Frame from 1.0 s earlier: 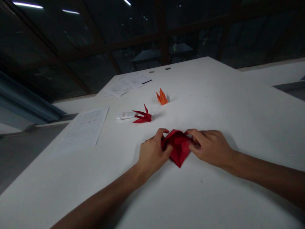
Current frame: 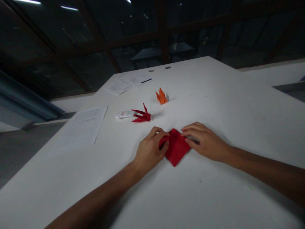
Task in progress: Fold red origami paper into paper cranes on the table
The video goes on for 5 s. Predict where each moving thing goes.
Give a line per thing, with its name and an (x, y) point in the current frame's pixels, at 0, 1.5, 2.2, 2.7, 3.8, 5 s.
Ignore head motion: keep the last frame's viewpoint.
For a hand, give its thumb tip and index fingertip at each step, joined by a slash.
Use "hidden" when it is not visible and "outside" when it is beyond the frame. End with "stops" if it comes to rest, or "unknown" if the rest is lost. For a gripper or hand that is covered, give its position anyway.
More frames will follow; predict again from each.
left hand: (167, 141)/(170, 137) (178, 156)/(180, 145) (176, 155)/(179, 136) (161, 147)/(175, 136) (171, 151)/(177, 150) (172, 147)/(174, 134)
right hand: (187, 139)/(181, 137) (183, 143)/(180, 141) (181, 154)/(178, 151) (184, 150)/(183, 145) (183, 156)/(180, 145) (183, 145)/(179, 135)

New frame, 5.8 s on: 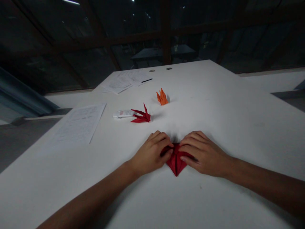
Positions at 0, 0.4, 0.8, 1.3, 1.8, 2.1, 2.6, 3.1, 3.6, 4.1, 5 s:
red origami paper sheet: (176, 158) (177, 156) (177, 157) (177, 154) (176, 138) (175, 140) (178, 145) (190, 155) (183, 154) (178, 158) (171, 153)
left hand: (171, 151)/(174, 149) (177, 161)/(174, 149) (176, 153)/(175, 144) (173, 153)/(175, 140) (174, 147)/(165, 121) (169, 136)/(167, 127) (168, 139)/(168, 122) (178, 160)/(179, 136) (176, 144)/(173, 142) (169, 137)/(166, 134) (161, 133)/(162, 129)
right hand: (182, 157)/(179, 154) (179, 167)/(178, 155) (180, 168)/(178, 154) (181, 153)/(184, 131) (186, 143)/(185, 127) (187, 143)/(186, 126) (194, 139)/(187, 122) (191, 138)/(190, 139) (187, 142)/(186, 137) (185, 154)/(177, 147) (184, 167)/(174, 151)

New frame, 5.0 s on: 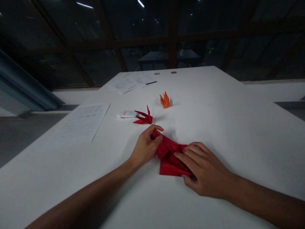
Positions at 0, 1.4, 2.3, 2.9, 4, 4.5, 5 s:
red origami paper sheet: (172, 157) (174, 160) (180, 161) (179, 157) (173, 157) (176, 161) (177, 162)
left hand: (163, 136)/(164, 132) (164, 141)/(166, 134) (174, 163)/(176, 138) (173, 156)/(167, 142) (151, 139)/(160, 130) (171, 154)/(177, 155) (177, 193)/(176, 159)
right hand: (184, 172)/(175, 155) (180, 175)/(176, 165) (188, 147)/(187, 138) (186, 147)/(190, 130) (183, 177)/(180, 174) (200, 157)/(181, 152) (196, 158)/(181, 154)

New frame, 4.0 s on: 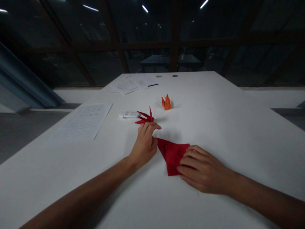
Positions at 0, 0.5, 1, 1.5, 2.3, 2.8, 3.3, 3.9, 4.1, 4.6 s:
red origami paper sheet: (173, 156) (176, 161) (177, 162) (178, 160) (178, 161) (178, 161) (178, 159) (178, 161) (179, 160) (179, 156)
left hand: (153, 139)/(162, 130) (171, 154)/(177, 155) (177, 190)/(177, 159) (175, 178)/(174, 162) (174, 175)/(174, 161) (177, 183)/(175, 160) (176, 172)/(173, 163) (176, 174)/(171, 163) (176, 164)/(175, 159) (172, 152)/(172, 140)
right hand: (182, 176)/(179, 173) (199, 157)/(181, 152) (195, 159)/(181, 154) (198, 159)/(182, 154) (197, 160)/(182, 156) (196, 162)/(181, 156) (192, 162)/(180, 156) (186, 153)/(182, 156) (185, 152)/(185, 155) (188, 147)/(187, 147)

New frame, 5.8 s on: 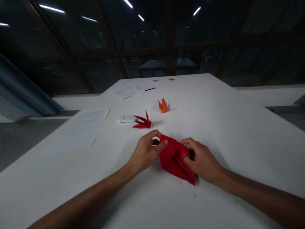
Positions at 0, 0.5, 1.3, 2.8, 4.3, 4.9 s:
red origami paper sheet: (175, 159) (171, 160) (172, 161) (180, 161) (177, 171) (177, 167)
left hand: (169, 142)/(164, 143) (168, 140)/(162, 137) (164, 153)/(172, 138) (167, 170)/(176, 146) (164, 189)/(182, 160) (172, 168)/(175, 162)
right hand: (185, 155)/(180, 147) (176, 166)/(172, 157) (177, 172)/(172, 163) (194, 149)/(184, 149) (182, 164)/(182, 161) (178, 176)/(179, 168)

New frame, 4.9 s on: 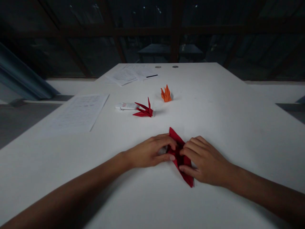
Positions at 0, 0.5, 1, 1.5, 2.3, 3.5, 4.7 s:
red origami paper sheet: (180, 158) (178, 155) (176, 154) (175, 154) (177, 157) (180, 154) (176, 141)
left hand: (176, 159)/(178, 152) (173, 152)/(180, 139) (172, 153)/(178, 131) (171, 152)/(174, 149) (175, 161)/(177, 155) (177, 173)/(169, 159) (170, 137)/(161, 141)
right hand: (180, 166)/(181, 158) (178, 177)/(179, 165) (179, 174)/(175, 163) (180, 169)/(176, 162) (182, 158)/(180, 157) (193, 149)/(184, 149) (190, 141)/(186, 140)

